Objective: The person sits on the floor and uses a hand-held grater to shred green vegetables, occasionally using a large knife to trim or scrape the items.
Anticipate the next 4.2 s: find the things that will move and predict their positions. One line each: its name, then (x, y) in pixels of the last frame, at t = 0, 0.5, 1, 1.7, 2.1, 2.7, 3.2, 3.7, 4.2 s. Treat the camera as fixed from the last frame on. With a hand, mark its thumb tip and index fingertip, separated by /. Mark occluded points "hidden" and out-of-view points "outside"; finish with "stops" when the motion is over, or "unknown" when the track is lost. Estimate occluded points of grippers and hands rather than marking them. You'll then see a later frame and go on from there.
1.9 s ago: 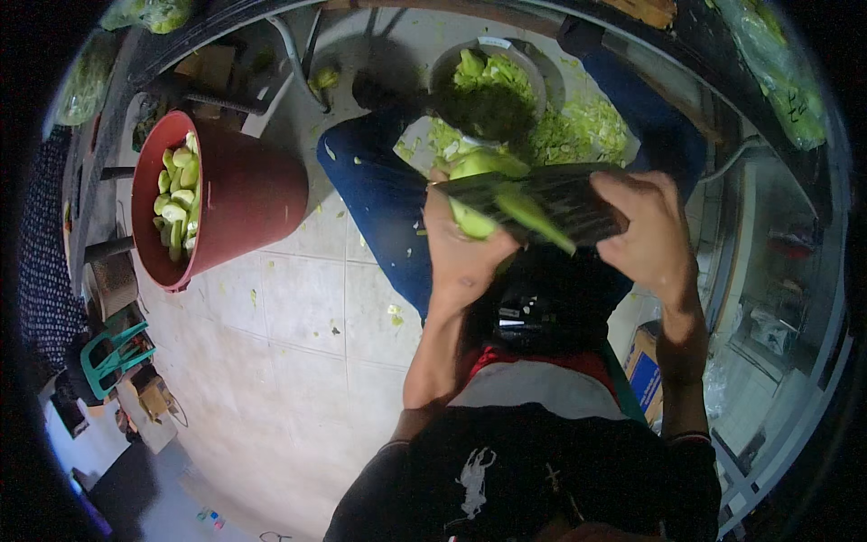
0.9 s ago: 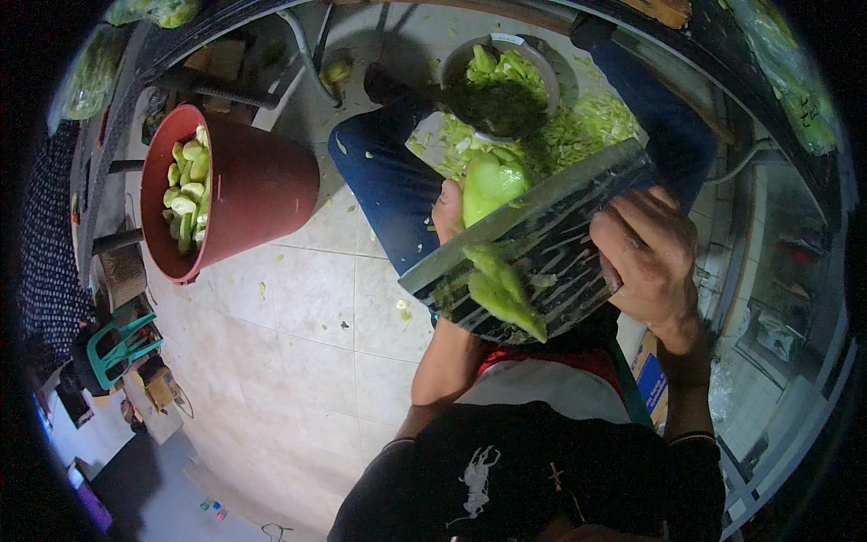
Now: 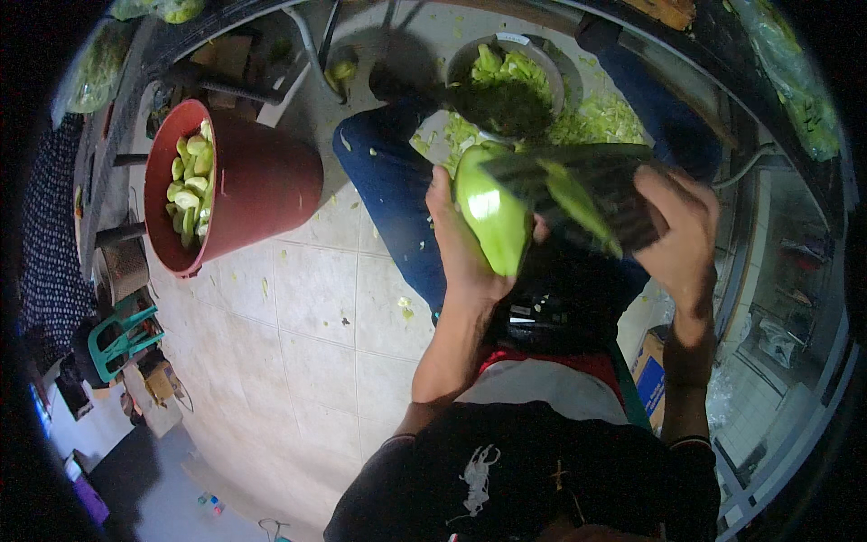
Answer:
green chayote: (493, 209) (491, 196) (485, 195) (495, 218) (483, 195) (483, 199) (482, 201) (474, 194) (491, 194)
large cleaver knife: (574, 198) (528, 251) (524, 247) (566, 144) (527, 261) (523, 273) (523, 274) (515, 238) (528, 249)
left hand: (416, 173)/(496, 155) (428, 175)/(484, 163) (428, 180)/(489, 168) (429, 185)/(489, 157) (429, 172)/(494, 161) (419, 175)/(480, 163) (414, 180)/(475, 165) (417, 187)/(471, 167) (426, 180)/(490, 168)
right hand: (630, 219)/(640, 196) (575, 257)/(584, 253) (575, 246)/(585, 242) (612, 183)/(624, 165) (573, 262)/(580, 259) (568, 271)/(578, 273) (571, 276)/(581, 277) (562, 234)/(570, 237) (574, 249)/(588, 247)

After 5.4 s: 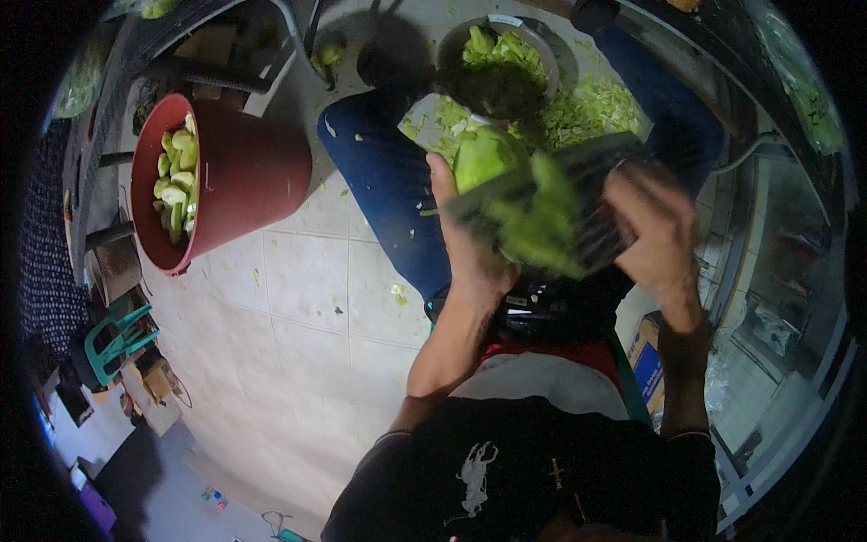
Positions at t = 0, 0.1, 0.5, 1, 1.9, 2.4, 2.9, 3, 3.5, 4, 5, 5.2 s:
green chayote: (489, 165) (492, 172) (483, 173) (491, 174) (494, 178) (499, 170) (496, 174) (493, 171) (487, 190) (486, 173) stops
large cleaver knife: (549, 207) (530, 228) (521, 231) (546, 225) (552, 238) (553, 214) (549, 225) (549, 217) (564, 139) (518, 246) (523, 248) (520, 238)
left hand: (427, 161)/(496, 134) (424, 159)/(491, 134) (421, 163)/(479, 144) (424, 161)/(486, 139) (433, 150)/(503, 141) (441, 167)/(494, 149) (431, 166)/(483, 147) (433, 167)/(484, 146) (427, 150)/(490, 131) (421, 157)/(486, 145) (413, 171)/(489, 150) (415, 181)/(479, 151)
right hand: (604, 206)/(616, 193) (588, 230)/(600, 227) (577, 237)/(589, 234) (609, 219)/(617, 213) (617, 242)/(622, 235) (603, 221)/(606, 217) (600, 229)/(608, 225) (605, 217)/(610, 210) (605, 198)/(613, 181) (562, 259)/(570, 251) (577, 253)/(587, 247) (575, 248)/(585, 244)

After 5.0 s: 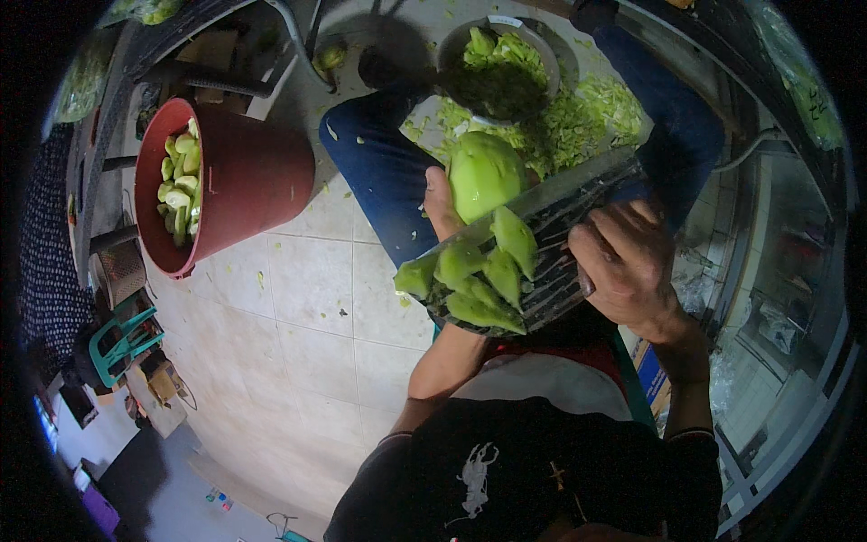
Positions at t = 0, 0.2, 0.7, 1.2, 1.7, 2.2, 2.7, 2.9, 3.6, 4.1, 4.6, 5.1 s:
green chayote: (486, 178) (489, 174) (484, 168) (491, 193) (503, 170) (493, 163) (508, 171) (511, 172) (497, 185) (492, 162) (514, 210) (493, 163)
large cleaver knife: (526, 248) (523, 239) (532, 202) (567, 124) (536, 231) (545, 184) (557, 215) (559, 214) (580, 210) (525, 220) (546, 130) (514, 231)
left hand: (416, 172)/(492, 151) (418, 182)/(482, 152) (422, 197)/(467, 155) (412, 175)/(485, 137) (458, 158)/(492, 147) (500, 192)/(487, 156) (495, 170)/(508, 135) (508, 174)/(512, 144) (446, 151)/(496, 137) (429, 163)/(490, 140) (440, 180)/(509, 152) (430, 184)/(491, 153)
right hand: (579, 254)/(589, 248) (577, 248)/(587, 244) (582, 216)/(589, 210) (616, 157)/(620, 140) (603, 229)/(619, 222) (599, 186)/(612, 176) (630, 220)/(638, 202) (621, 220)/(635, 205) (644, 222)/(656, 210) (581, 228)/(591, 224) (607, 173)/(611, 152) (587, 238)/(600, 232)

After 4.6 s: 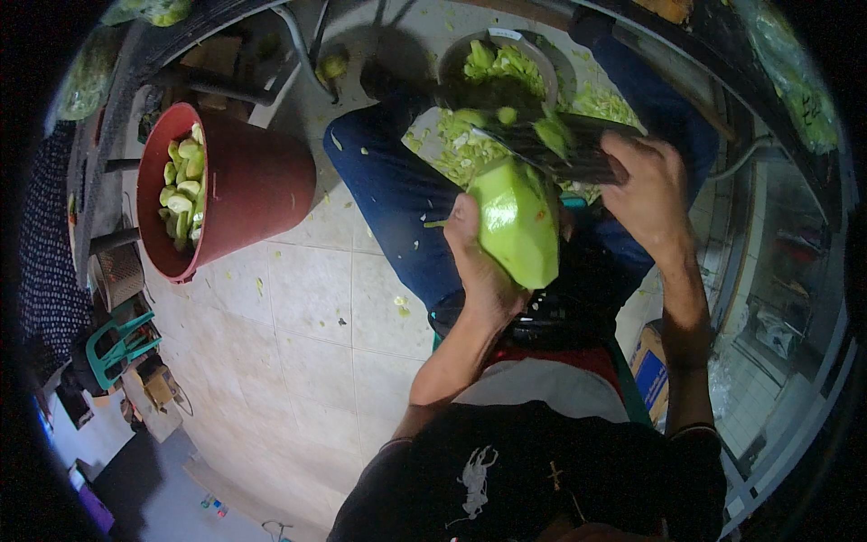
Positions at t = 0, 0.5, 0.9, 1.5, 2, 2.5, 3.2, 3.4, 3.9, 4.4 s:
green chayote: (515, 221) (494, 176) (483, 181) (494, 189) (488, 190) (485, 181) (504, 188) (499, 183) (496, 186) (501, 201)
large cleaver knife: (545, 144) (514, 242) (520, 223) (534, 244) (526, 241) (550, 222) (536, 252) (528, 242) (535, 205) (539, 261)
left hand: (445, 192)/(510, 166) (433, 195)/(492, 166) (445, 226)/(481, 190) (429, 179)/(495, 160) (423, 192)/(490, 166) (427, 190)/(486, 169) (448, 168)/(497, 156) (444, 171)/(494, 159) (442, 184)/(494, 164) (431, 171)/(498, 154)
right hand: (603, 185)/(607, 165) (583, 247)/(596, 242) (590, 227)/(597, 213) (585, 251)/(598, 249) (581, 244)/(594, 244) (604, 222)/(620, 218) (586, 258)/(597, 256) (579, 251)/(591, 246) (597, 213)/(606, 203) (599, 265)/(615, 260)

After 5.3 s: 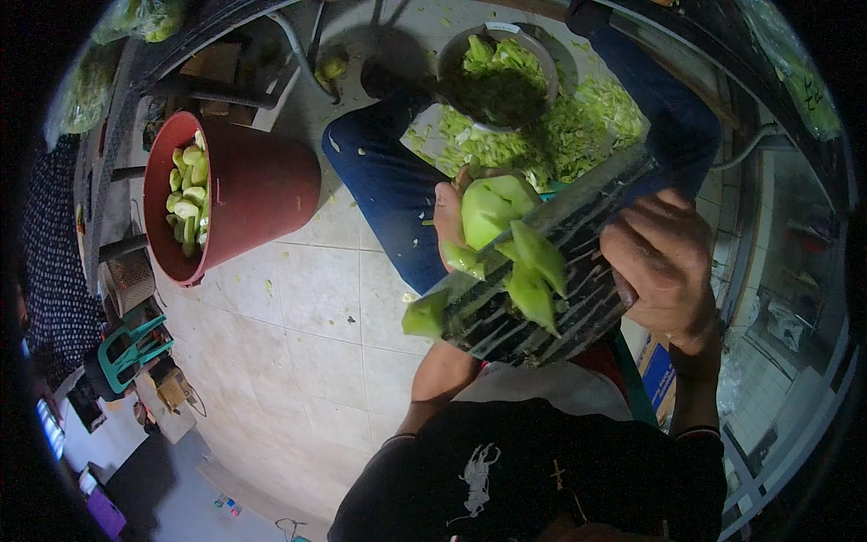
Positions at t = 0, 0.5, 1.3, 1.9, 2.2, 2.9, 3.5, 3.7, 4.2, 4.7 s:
green chayote: (499, 213) (487, 205) (486, 206) (485, 212) (484, 205) (482, 236) (500, 235) (501, 215) (470, 198) (463, 169)
large cleaver knife: (542, 266) (599, 190) (542, 265) (524, 282) (525, 269) (576, 187) (586, 158) (597, 148) (631, 101) (516, 229)
left hand: (425, 168)/(480, 160) (414, 171)/(503, 161) (394, 190)/(482, 167) (399, 187)/(476, 171) (408, 186)/(474, 172) (412, 192)/(484, 173) (403, 206)/(509, 179) (461, 249)/(508, 159) (409, 170)/(492, 147) (411, 166)/(469, 147)
right hand: (611, 266)/(625, 258) (648, 207)/(656, 181) (608, 261)/(620, 258) (596, 282)/(612, 268) (588, 276)/(603, 264) (624, 199)/(637, 195) (655, 196)/(664, 178) (657, 183)/(665, 171) (637, 168)/(642, 176) (577, 229)/(578, 219)

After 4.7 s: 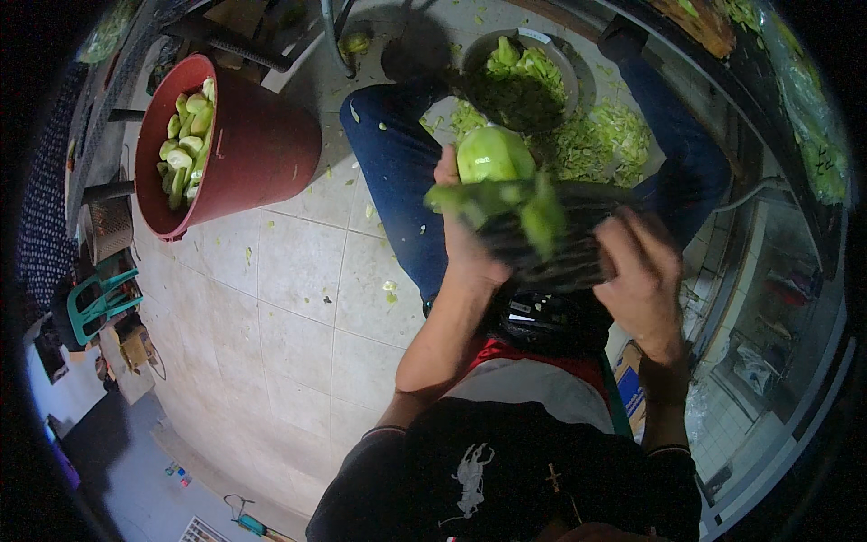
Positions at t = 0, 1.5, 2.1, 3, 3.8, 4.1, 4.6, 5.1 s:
green chayote: (494, 161) (496, 207) (482, 186) (475, 170) (447, 149) (444, 12) hidden outside
large cleaver knife: (542, 230) (575, 155) (649, 76) hidden outside hidden (753, 80) hidden
left hand: (442, 148)/(505, 141) (430, 155)/(499, 140) (427, 148)/(491, 141) (417, 140)/(475, 129) (400, 148)/(425, 108) outside unknown
right hand: (600, 240)/(605, 231) (620, 188)/(630, 171) (667, 142)/(672, 145) unknown

